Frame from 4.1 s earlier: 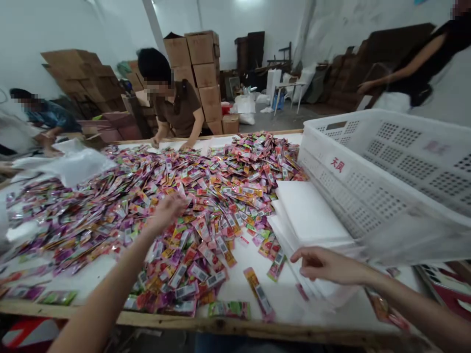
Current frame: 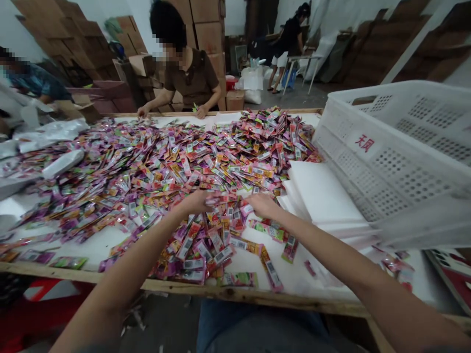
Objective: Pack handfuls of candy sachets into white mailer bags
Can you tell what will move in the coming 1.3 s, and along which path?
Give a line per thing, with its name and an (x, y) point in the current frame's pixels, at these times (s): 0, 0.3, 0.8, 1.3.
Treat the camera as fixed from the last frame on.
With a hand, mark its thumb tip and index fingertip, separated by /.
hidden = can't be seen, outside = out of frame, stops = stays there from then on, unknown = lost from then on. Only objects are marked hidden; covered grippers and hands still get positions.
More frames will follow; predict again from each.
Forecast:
handful of candy sachets: (248, 203) (250, 204) (269, 216) (270, 219)
handful of candy sachets: (208, 201) (207, 206) (213, 234) (191, 221)
left hand: (210, 208)/(212, 202) (205, 213)/(210, 212) (206, 244)/(221, 239) (202, 229)/(202, 226)
right hand: (257, 208)/(249, 207) (257, 208)/(251, 206) (267, 225)/(267, 218) (269, 231)/(269, 219)

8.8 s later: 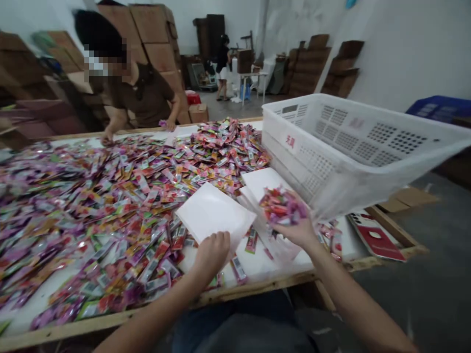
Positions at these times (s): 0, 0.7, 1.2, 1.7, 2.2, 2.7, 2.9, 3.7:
white mailer bag: (214, 217) (209, 218) (209, 211) (201, 213) (203, 209) (209, 205) (212, 203) (230, 221)
handful of candy sachets: (283, 207) (233, 245) (231, 237) (227, 239) (229, 234) (226, 234) (228, 240) hidden
left hand: (221, 240)/(224, 240) (217, 237)/(224, 238) (219, 238)/(226, 235) (215, 236)/(217, 225) (217, 236)/(222, 236) (218, 240)/(212, 226) (218, 240)/(221, 226) (222, 270)/(222, 242)
right hand: (258, 221)/(262, 194) (237, 259)/(227, 238) (230, 251)/(229, 239) (227, 250)/(223, 228) (223, 241)/(221, 231) (219, 232)/(223, 225) (222, 237)/(228, 226) unknown

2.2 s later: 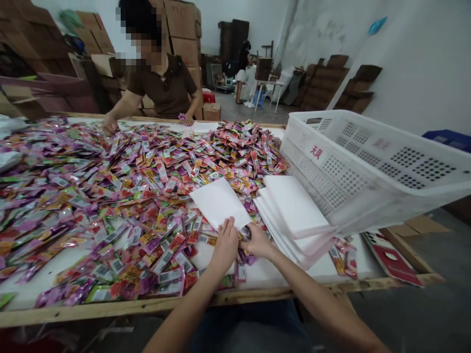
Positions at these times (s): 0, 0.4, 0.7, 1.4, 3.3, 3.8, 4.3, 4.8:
white mailer bag: (220, 205) (227, 202) (233, 200) (249, 220) (253, 251) (250, 255) (244, 256) (247, 260)
left hand: (233, 234)/(237, 234) (234, 237)/(229, 223) (236, 237)/(238, 224) (240, 268)/(240, 240) (266, 308)/(237, 271) unknown
right hand: (238, 240)/(236, 229) (237, 230)/(240, 224) (244, 235)/(248, 225) unknown

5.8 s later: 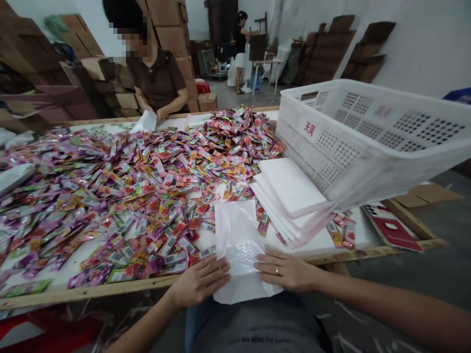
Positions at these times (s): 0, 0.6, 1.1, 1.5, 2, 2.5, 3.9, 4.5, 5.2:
white mailer bag: (241, 250) (243, 235) (163, 201) (30, 148) stops
handful of candy sachets: hidden hidden hidden hidden hidden hidden (196, 175) (198, 183) (210, 190)
handful of candy sachets: hidden hidden hidden hidden hidden hidden (219, 169) (227, 186) (235, 181)
left hand: (217, 288)/(234, 280) (225, 243)/(224, 249) (122, 187)/(146, 190) (151, 172)/(135, 162) (193, 202)/(185, 198) (182, 196)/(184, 188) (198, 176)/(195, 177) (203, 184)/(197, 185) (213, 203)/(216, 193)
right hand: (273, 283)/(259, 282) (255, 240)/(255, 242) (241, 227)/(244, 235) (234, 232)/(233, 231) (205, 192)/(205, 178) (235, 189)/(232, 189) (218, 174)/(221, 170) (222, 192)/(223, 185) (227, 187)/(232, 185)

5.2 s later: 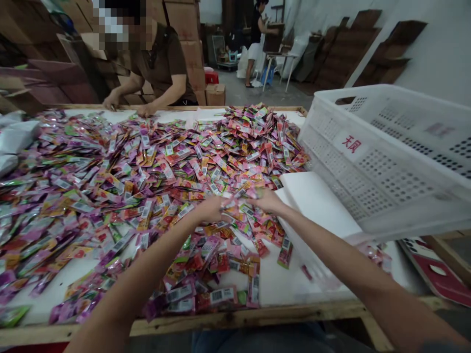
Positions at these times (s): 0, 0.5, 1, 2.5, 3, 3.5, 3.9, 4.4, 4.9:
handful of candy sachets: (224, 205) (218, 192) (220, 204) (219, 217) (180, 203) (160, 234) (192, 246) (178, 248) (186, 184)
handful of candy sachets: (253, 196) (272, 196) (260, 218) (256, 237) (262, 229) (246, 206) (243, 208) (243, 207) (246, 191)
left hand: (228, 222)/(231, 209) (226, 196)/(226, 189) (222, 213)/(222, 203) (222, 236)/(217, 222) (190, 215)/(181, 218) (176, 239)/(173, 236) (187, 248)/(191, 246) (176, 252)/(179, 240) (189, 198)/(192, 191)
right hand: (244, 202)/(249, 199) (259, 189)/(260, 191) (256, 227)/(258, 221) (255, 249)/(259, 236) (261, 246)/(254, 231) (255, 208)/(249, 206) (246, 209)/(242, 207) (248, 207)/(244, 206) (249, 195)/(241, 190)

